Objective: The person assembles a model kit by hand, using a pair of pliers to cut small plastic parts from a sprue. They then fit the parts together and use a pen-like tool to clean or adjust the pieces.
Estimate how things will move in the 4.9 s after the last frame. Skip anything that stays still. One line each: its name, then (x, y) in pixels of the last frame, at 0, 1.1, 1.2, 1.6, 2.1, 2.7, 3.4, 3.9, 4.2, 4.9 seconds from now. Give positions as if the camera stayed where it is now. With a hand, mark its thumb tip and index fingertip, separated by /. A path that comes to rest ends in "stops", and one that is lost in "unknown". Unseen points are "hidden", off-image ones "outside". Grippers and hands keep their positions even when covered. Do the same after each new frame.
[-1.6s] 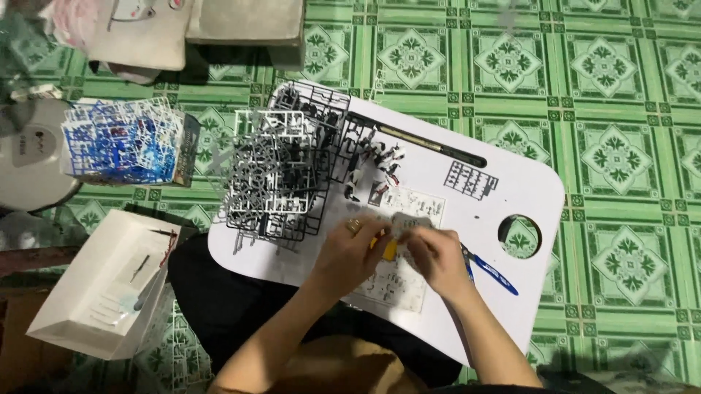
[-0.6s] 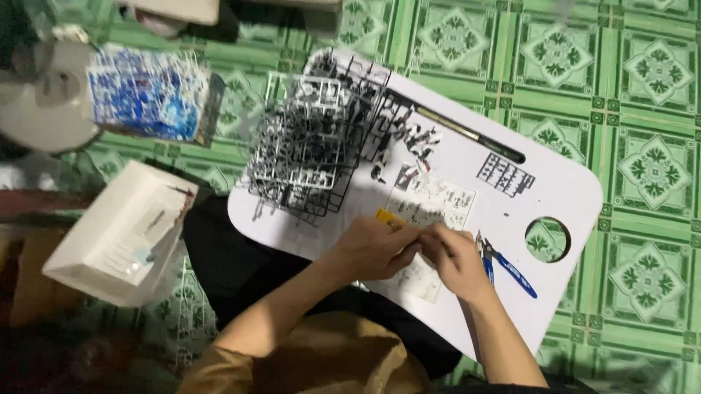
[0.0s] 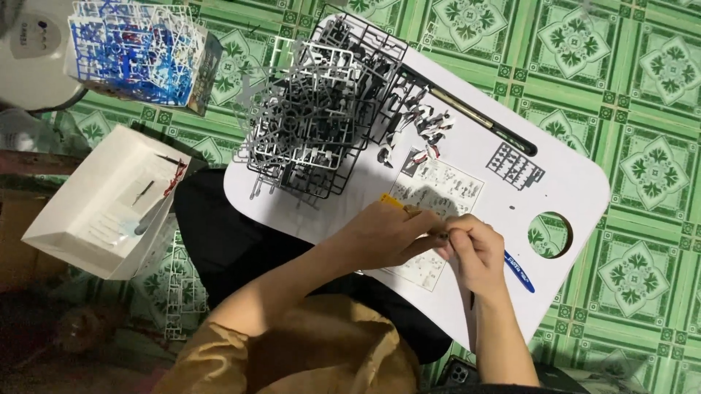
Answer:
small gray model part: (441, 233) (463, 225) (464, 225) (464, 230) (457, 232) (456, 230) (460, 223) hidden hidden hidden
left hand: (439, 239)/(428, 232) (465, 231)/(476, 218) (466, 231)/(476, 218) (464, 237)/(472, 220) (457, 236)/(469, 224) (455, 235)/(456, 228) (461, 229)/(466, 226) (461, 184)/(474, 172) (479, 154)/(482, 150) (475, 145)/(474, 143)
right hand: (453, 229)/(441, 241) (477, 236)/(466, 234) (473, 234)/(464, 228) (469, 233)/(465, 226) (464, 232)/(459, 233) (463, 234)/(457, 231) (465, 225)/(460, 221) (602, 212)/(606, 203) (554, 221)/(556, 213) (525, 217)/(525, 213)

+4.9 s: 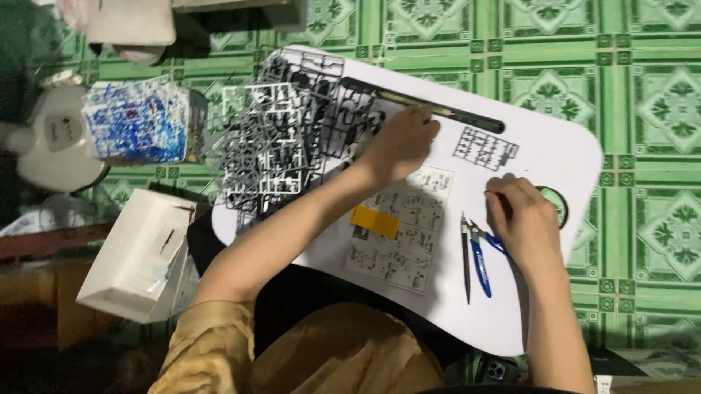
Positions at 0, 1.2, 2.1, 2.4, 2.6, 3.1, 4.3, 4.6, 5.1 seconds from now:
blue-handled cutting pliers: (480, 243) (480, 243) (480, 243) (480, 243) (480, 243) (452, 258) (439, 251) (435, 247) (464, 266)
black pen-like hobby knife: (466, 260) (466, 260) (466, 260) (466, 260) (466, 260) (423, 243) (372, 239) stops
light gray plastic sprue with ring: (248, 151) (248, 151) (248, 151) (248, 151) (248, 151) (244, 160) (252, 170) (354, 206) (410, 237)
left hand: (428, 136)/(429, 133) (322, 273)/(322, 268) unknown
right hand: (488, 197)/(490, 193) (412, 200)/(416, 200) (432, 211)/(436, 194) (457, 244)/(493, 207) (481, 257)/(499, 228) (468, 246)/(481, 229) (434, 270)/(467, 238) (434, 266)/(465, 239) (469, 286)/(469, 255)

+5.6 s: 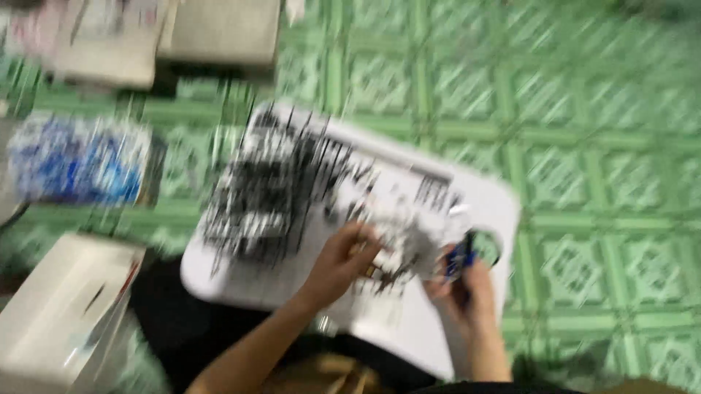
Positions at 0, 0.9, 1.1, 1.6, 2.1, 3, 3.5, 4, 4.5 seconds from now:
blue-handled cutting pliers: (461, 256) (409, 257) (396, 252) (388, 244) (384, 242) (369, 240) (365, 240) (345, 244) (376, 249)
light gray plastic sprue with ring: (414, 243) (423, 256) (412, 263) (414, 258) (416, 259) (418, 264) (418, 265) (410, 265) (430, 260)
left hand: (379, 248)/(379, 248) (395, 245)/(396, 255) (393, 257)/(392, 259) (388, 251)/(393, 254) (389, 252)/(396, 256) (392, 260)/(401, 256) (388, 260)/(400, 256) (384, 253)/(395, 251) (405, 266)/(406, 269)
right hand: (474, 268)/(452, 254) (421, 263)/(410, 242) (408, 275)/(407, 248) (408, 277)/(405, 246) (412, 276)/(408, 244) (410, 278)/(403, 249) (414, 280)/(406, 255) (415, 282)/(410, 252) (383, 254)/(393, 246)

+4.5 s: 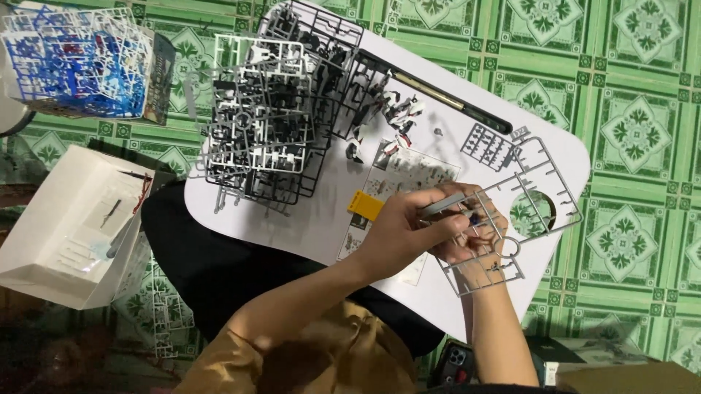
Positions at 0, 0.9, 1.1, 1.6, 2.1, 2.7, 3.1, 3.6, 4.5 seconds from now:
blue-handled cutting pliers: (473, 219) (454, 210) (453, 216) (461, 212) (469, 214) (451, 218) (450, 218) (453, 222) (452, 213)
light gray plastic sprue with ring: (498, 219) (484, 197) (481, 205) (481, 208) (484, 206) (466, 221) (463, 222) (462, 224) (457, 238)
left hand: (465, 223)/(463, 225) (451, 198)/(444, 198) (463, 208)/(455, 203) (461, 215)/(456, 213) (455, 220)/(453, 216) (438, 207)/(430, 223) (441, 211)/(432, 224) (440, 209)/(435, 221) (436, 202)/(415, 226)
right hand: (432, 201)/(442, 192) (454, 188)/(442, 179) (446, 188)/(429, 179) (430, 200)/(420, 189) (425, 199)/(431, 185) (422, 205)/(422, 198) (426, 201)/(425, 192) (429, 201)/(429, 187) (421, 199)/(434, 198)

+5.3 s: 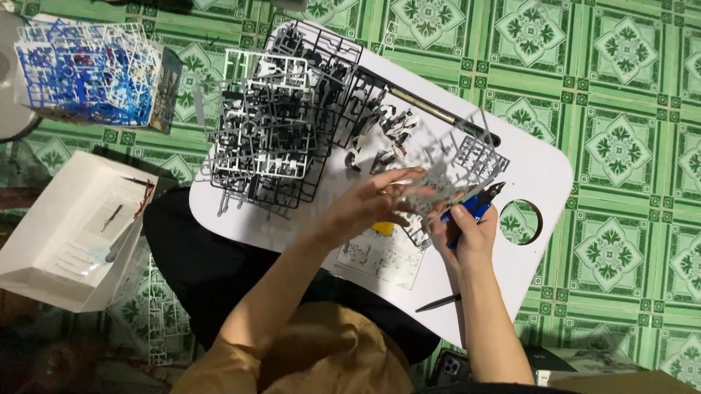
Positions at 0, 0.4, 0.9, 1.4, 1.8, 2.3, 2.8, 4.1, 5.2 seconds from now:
blue-handled cutting pliers: (471, 210) (462, 208) (458, 210) (457, 221) (448, 225) (456, 228) stops
light gray plastic sprue with ring: (444, 175) (429, 171) (423, 169) (425, 184) (438, 198) (439, 199) (439, 201) (435, 209) (445, 207)
left hand: (396, 202)/(421, 170) (410, 204)/(422, 201) (398, 200)/(408, 186) (415, 215)/(412, 212) (422, 227)/(411, 221) (421, 227)/(414, 217) (418, 227)/(412, 215) (415, 231)/(417, 224) (427, 234)/(417, 226)
right hand: (459, 205)/(453, 205) (438, 206)/(430, 218) (442, 211)/(454, 217) (439, 205)/(439, 211) (428, 207)/(429, 209) (438, 210)/(438, 218) (439, 209)/(432, 216) (425, 226)/(427, 212) (423, 219)/(438, 216)

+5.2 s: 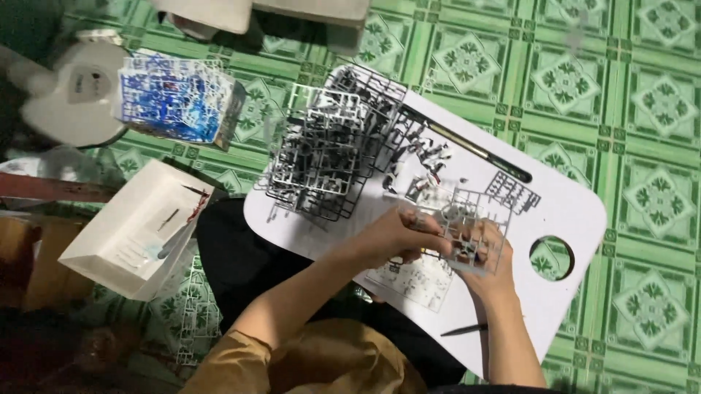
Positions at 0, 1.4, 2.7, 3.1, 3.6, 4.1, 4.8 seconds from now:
blue-handled cutting pliers: (473, 252) (472, 242) (501, 218) (531, 218) (552, 224) (564, 233) (523, 239)
black pen-like hobby knife: (469, 329) (469, 329) (469, 329) (469, 329) (484, 319) (369, 207) (380, 217)
light gray plastic sprue with ring: (464, 228) (461, 215) (448, 200) (469, 188) (499, 189) (516, 195) (453, 215)
left hand: (447, 252)/(438, 244) (446, 238)/(437, 226) (445, 217)/(433, 212) (418, 226)/(404, 217) (461, 320)/(458, 321) (366, 221)/(353, 222) (397, 221)/(391, 205)
right hand: (444, 241)/(459, 240) (444, 229)/(455, 236) (473, 209)/(470, 205) (515, 204)/(508, 195) (539, 208)/(535, 197) (545, 218)/(543, 206) (500, 229)/(489, 224)

